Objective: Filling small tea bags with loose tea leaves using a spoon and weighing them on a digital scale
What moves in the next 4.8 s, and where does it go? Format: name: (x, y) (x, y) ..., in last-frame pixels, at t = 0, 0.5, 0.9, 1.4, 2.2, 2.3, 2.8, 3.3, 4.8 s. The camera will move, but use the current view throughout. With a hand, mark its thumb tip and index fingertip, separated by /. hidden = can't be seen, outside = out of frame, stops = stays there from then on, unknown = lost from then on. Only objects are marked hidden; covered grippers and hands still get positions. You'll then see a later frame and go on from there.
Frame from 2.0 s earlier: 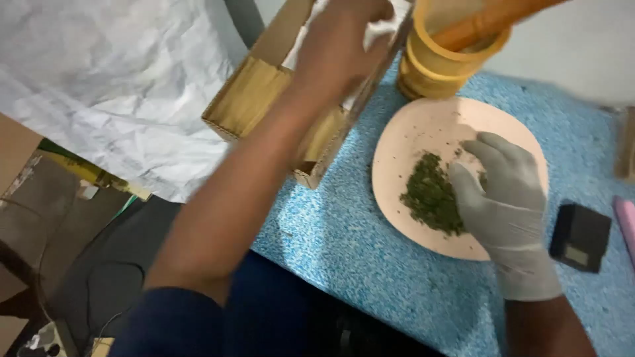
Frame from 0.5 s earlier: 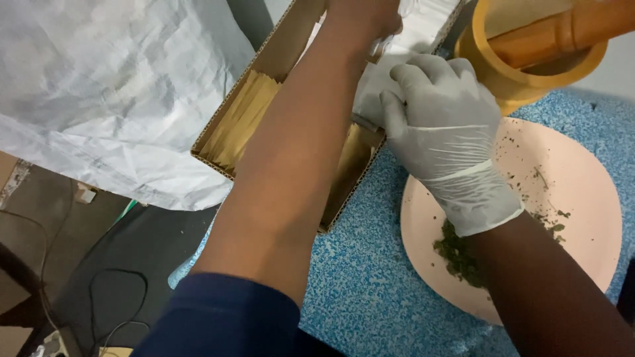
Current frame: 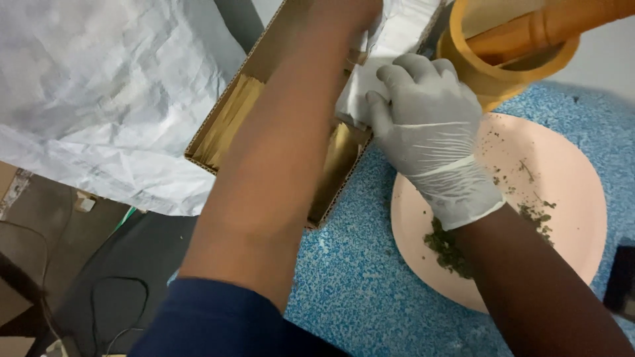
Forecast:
white tea bag: hidden (365, 35) (548, 205) (537, 226) (532, 240) (535, 246) (531, 238) (533, 241) outside
left hand: (319, 13)/(296, 9) outside (530, 204)/(485, 210) (552, 251)/(565, 230) (538, 252)/(544, 244) (547, 250)/(562, 246) (537, 246)/(546, 236) (543, 253)/(552, 246) (576, 292)/(579, 271)
right hand: (375, 98)/(386, 82) (445, 155)/(457, 126) (591, 265)/outside (571, 274)/(617, 249) outside outside outside outside outside

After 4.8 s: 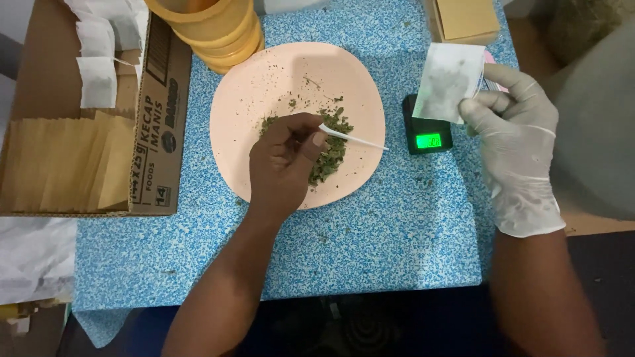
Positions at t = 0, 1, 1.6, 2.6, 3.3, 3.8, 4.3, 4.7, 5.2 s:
white tea bag: (449, 82) (429, 100) stops
right hand: (463, 104)/(481, 68) (442, 114)/(454, 84) (457, 80)/(470, 87) (476, 90)/(475, 86) (477, 89)/(476, 86) (461, 106)/(460, 92) (472, 104)/(465, 89) stops

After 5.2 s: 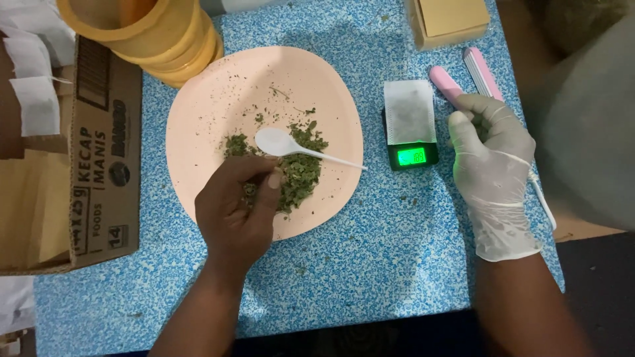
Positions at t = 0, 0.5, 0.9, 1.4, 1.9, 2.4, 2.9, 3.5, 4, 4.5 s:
white tea bag: (410, 112) (410, 112) (410, 112) (410, 112) (417, 105) (440, 94) (280, 173) (223, 162) (247, 162) (252, 171)
white plastic spoon: (305, 151) (305, 151) (305, 151) (305, 151) (305, 151) (305, 151) (303, 152) (300, 153) (309, 121) (303, 156)
left hand: (273, 177)/(272, 165) (273, 175)/(272, 164) (271, 175)/(272, 164) (272, 174)/(272, 163) (268, 173)/(270, 162) (277, 181)/(279, 165) (281, 200)/(279, 178) (216, 168)/(216, 149) (231, 164)/(229, 167) (229, 165)/(230, 179)
right hand: (459, 115)/(453, 100) (450, 115)/(449, 100) (444, 119)/(447, 100) (421, 126)/(438, 96) (411, 125)/(437, 86) (429, 128)/(461, 82) (291, 204)/(305, 152) (323, 162)/(324, 151) (346, 144)/(339, 143) (344, 169)/(344, 154)

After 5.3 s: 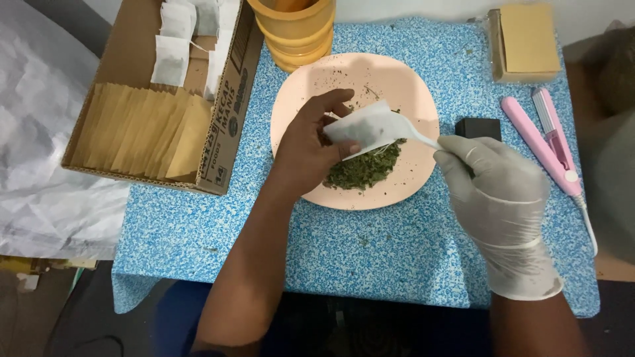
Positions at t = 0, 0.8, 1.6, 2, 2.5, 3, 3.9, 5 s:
white tea bag: (362, 129) (376, 123) (372, 137) (365, 134) (365, 129) (360, 127) (346, 112) (335, 93)
white plastic spoon: (417, 136) (415, 138) (407, 147) (398, 150) (402, 145) (395, 146) (402, 138) (366, 138)
left hand: (356, 148)/(351, 98) (354, 137)/(357, 108) (351, 132)/(356, 113) (347, 126)/(350, 107) (352, 130)/(348, 107) (349, 125)/(346, 103) (334, 113)/(325, 92) (331, 115)/(314, 80)
right hand: (440, 149)/(442, 141) (437, 148)/(438, 140) (425, 158)/(423, 145) (417, 159)/(414, 148) (425, 159)/(421, 146) (415, 159)/(411, 148) (423, 154)/(420, 140) (385, 152)/(390, 130)

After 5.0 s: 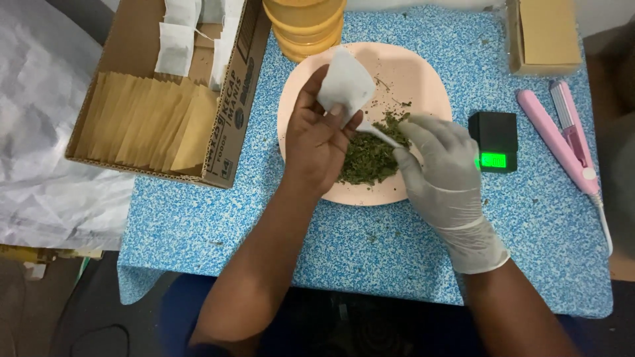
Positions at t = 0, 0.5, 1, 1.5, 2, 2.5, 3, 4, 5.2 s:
white tea bag: (346, 85) (421, 118) (402, 122) (398, 127) (380, 126) (385, 131) (412, 159) (502, 117) (495, 123)
white plastic spoon: (377, 133) (417, 127) stops
left hand: (342, 108)/(324, 71) (396, 139)/(397, 105) (407, 152)/(403, 124) (408, 153)/(404, 127) (394, 140)/(385, 123) (400, 137)/(401, 129) (425, 161)/(431, 152) (418, 151)/(420, 130) (417, 151)/(417, 131)
right hand: (397, 148)/(403, 125) (452, 130)/(452, 121) (430, 140)/(438, 117) (420, 146)/(428, 123) (420, 151)/(423, 124) (504, 157)/(502, 138) (441, 171)/(448, 156) (522, 126)/(535, 115) (555, 136)/(564, 121)

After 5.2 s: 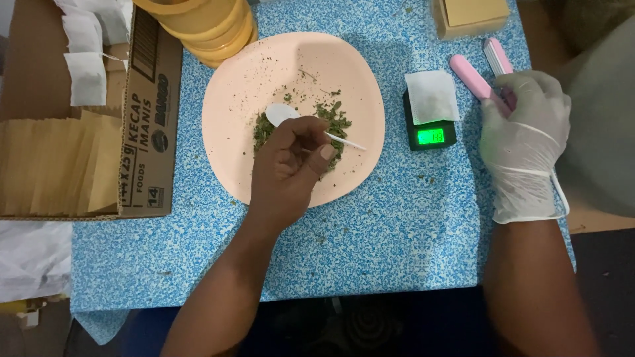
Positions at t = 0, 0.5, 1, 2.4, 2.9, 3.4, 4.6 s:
white tea bag: (432, 96) (432, 96) (432, 96) (433, 96) (404, 92) (289, 115) (287, 119)
white plastic spoon: (310, 128) (310, 128) (310, 128) (310, 128) (310, 128) (310, 128) (309, 103)
left hand: (329, 150)/(327, 127) (329, 151)/(327, 128) (330, 150)/(328, 127) (330, 149)/(328, 127) (326, 147)/(323, 118) (283, 124)/(287, 107) (263, 125)/(259, 130)
right hand: (492, 100)/(498, 82) (496, 99)/(502, 83) (497, 92)/(506, 81) (455, 102)/(460, 85) (426, 109)/(426, 88) (344, 137)/(341, 113) (392, 103)/(376, 93)

